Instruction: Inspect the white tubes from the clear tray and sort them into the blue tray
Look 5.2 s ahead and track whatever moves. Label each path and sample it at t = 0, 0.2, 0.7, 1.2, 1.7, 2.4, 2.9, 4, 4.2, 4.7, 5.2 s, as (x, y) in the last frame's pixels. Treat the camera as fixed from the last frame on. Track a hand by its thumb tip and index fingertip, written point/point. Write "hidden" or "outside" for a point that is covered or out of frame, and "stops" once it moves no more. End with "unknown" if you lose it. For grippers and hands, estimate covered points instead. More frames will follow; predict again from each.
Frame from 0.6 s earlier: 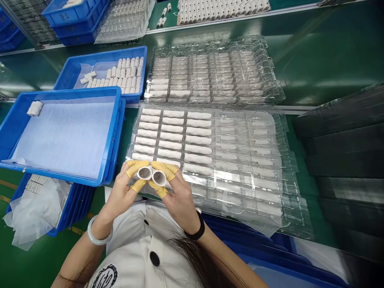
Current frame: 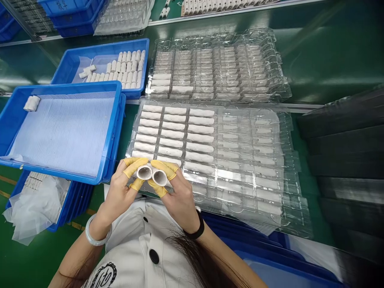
white tube: (160, 178) (159, 178) (161, 180) (163, 177) (165, 178) (162, 174) (166, 169) (165, 169) (166, 170) (170, 177) (170, 177)
left hand: (143, 176)/(148, 160) (143, 176)/(149, 161) (142, 177)/(150, 160) (144, 176)/(151, 161) (144, 175)/(154, 161) (148, 177)/(151, 165) (136, 166)/(150, 160) (136, 165)/(147, 159) (138, 164)/(148, 160) (135, 152)/(150, 166) (141, 151)/(154, 163)
right hand: (151, 179)/(149, 164) (152, 178)/(149, 164) (154, 177)/(150, 163) (155, 176)/(152, 162) (154, 177)/(154, 161) (152, 182)/(151, 167) (163, 162)/(157, 162) (164, 160)/(159, 161) (164, 161)/(157, 162) (177, 154)/(155, 155) (174, 155)/(155, 157)

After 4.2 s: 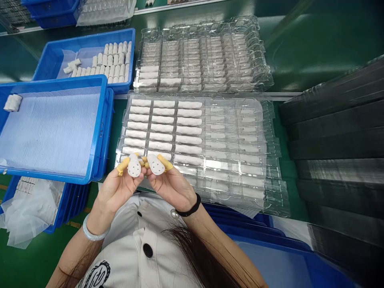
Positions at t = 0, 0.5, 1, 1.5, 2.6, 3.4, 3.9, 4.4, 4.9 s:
white tube: (134, 166) (128, 171) (129, 168) (132, 167) stops
white tube: (155, 164) (159, 171) (159, 171) (162, 170) (156, 173) (157, 171) (161, 175) (159, 172) (157, 170)
left hand: (128, 160)/(138, 156) (123, 148)/(139, 162) (128, 147)/(142, 158) (128, 148)/(144, 152) (130, 149)/(144, 158) (127, 148)/(144, 151) (129, 148)/(146, 153) (131, 148)/(146, 154) (130, 148)/(146, 151)
right hand: (153, 155)/(146, 157) (165, 147)/(144, 150) (163, 149)/(143, 152) (162, 151)/(150, 154) (163, 151)/(144, 153) (166, 153)/(148, 150) (164, 155)/(155, 162) (168, 150)/(149, 149) (166, 154)/(150, 149)

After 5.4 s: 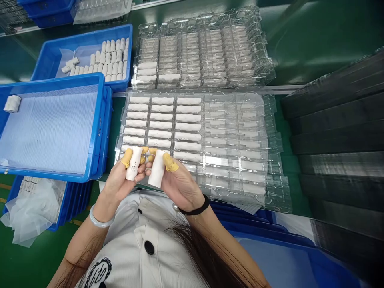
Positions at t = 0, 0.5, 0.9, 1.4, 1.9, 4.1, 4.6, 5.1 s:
white tube: (134, 163) (133, 162) (137, 162) (151, 162) (193, 167) hidden hidden (186, 167)
white tube: (158, 168) (156, 166) (160, 165) (188, 158) (227, 162) hidden hidden (188, 178)
white tube: (10, 103) (10, 103) (10, 103) hidden hidden hidden (46, 129) (98, 164)
white tube: (16, 103) (16, 103) (16, 103) hidden hidden (27, 107) (72, 128) (118, 167)
left hand: (130, 147)/(146, 152) (128, 148)/(143, 151) (131, 148)/(147, 151) (147, 147)/(161, 153) (190, 174)/(201, 166) (25, 103)/(19, 104) (68, 131)/(79, 134) (114, 167)/(117, 152)
right hand: (164, 149)/(154, 154) (172, 147)/(153, 144) (173, 148)/(155, 144) (189, 152)/(186, 147) (228, 161)/(222, 155) unknown

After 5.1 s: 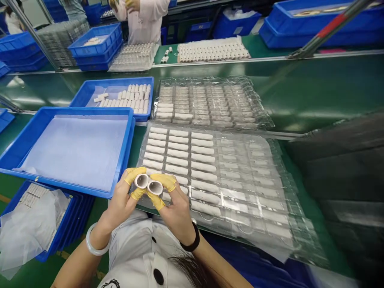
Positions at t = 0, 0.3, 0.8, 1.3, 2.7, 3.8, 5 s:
white tube: (142, 181) (146, 192) (135, 192) (148, 194) (143, 189) (151, 179) (162, 183)
white tube: (155, 187) (161, 199) (170, 206) (177, 207) (170, 198) (174, 185) (182, 186)
left hand: (144, 187)/(147, 174) (147, 197)/(151, 182) (147, 197)/(147, 189) (171, 203)/(167, 199) (163, 195)/(160, 188) (160, 185)/(162, 175) (151, 177)/(162, 176)
right hand: (151, 189)/(150, 181) (156, 200)/(156, 190) (167, 204)/(166, 193) (171, 207)/(174, 195) (166, 197)/(166, 184) (168, 191)/(169, 183) (179, 177)/(179, 182)

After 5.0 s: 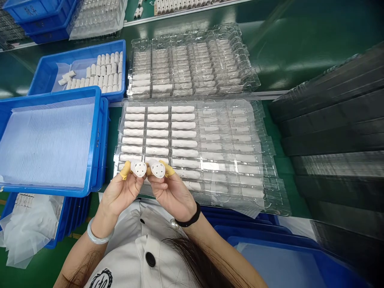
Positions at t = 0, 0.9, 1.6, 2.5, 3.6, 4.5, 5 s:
white tube: (157, 169) (158, 175) (157, 174) (161, 176) (157, 175) (166, 180) (162, 178)
left hand: (129, 164)/(137, 161) (129, 158)/(141, 158) (126, 155)/(142, 170) (130, 157)/(145, 164) (129, 154)/(144, 157) (128, 153)/(145, 157) (127, 155)/(143, 160)
right hand: (155, 159)/(154, 165) (160, 164)/(152, 163) (172, 153)/(144, 158) (172, 157)/(150, 158) (171, 153)/(149, 155) (168, 164)/(158, 160) (167, 160)/(156, 149)

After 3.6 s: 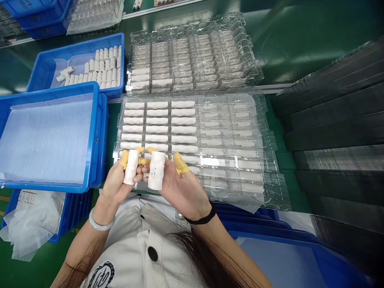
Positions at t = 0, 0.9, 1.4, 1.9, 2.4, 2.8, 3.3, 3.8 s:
white tube: (131, 166) (133, 167) (133, 167) (134, 167) (136, 170) (142, 168) (163, 170) (180, 178)
white tube: (157, 170) (165, 176) (161, 173) (158, 173) (166, 172) (169, 172) (213, 184) (213, 186)
left hand: (128, 151)/(143, 153) (128, 149)/(144, 152) (127, 151)/(142, 156) (133, 152)/(145, 156) (133, 154)/(147, 156) (137, 155)/(153, 158) (163, 159)/(168, 154) (179, 168)/(180, 157)
right hand: (171, 148)/(148, 151) (167, 159)/(157, 156) (166, 155)/(155, 144) (165, 161)/(156, 148) (168, 161)/(164, 160) (175, 161)/(165, 157) (220, 189)/(208, 175) (224, 191)/(214, 175)

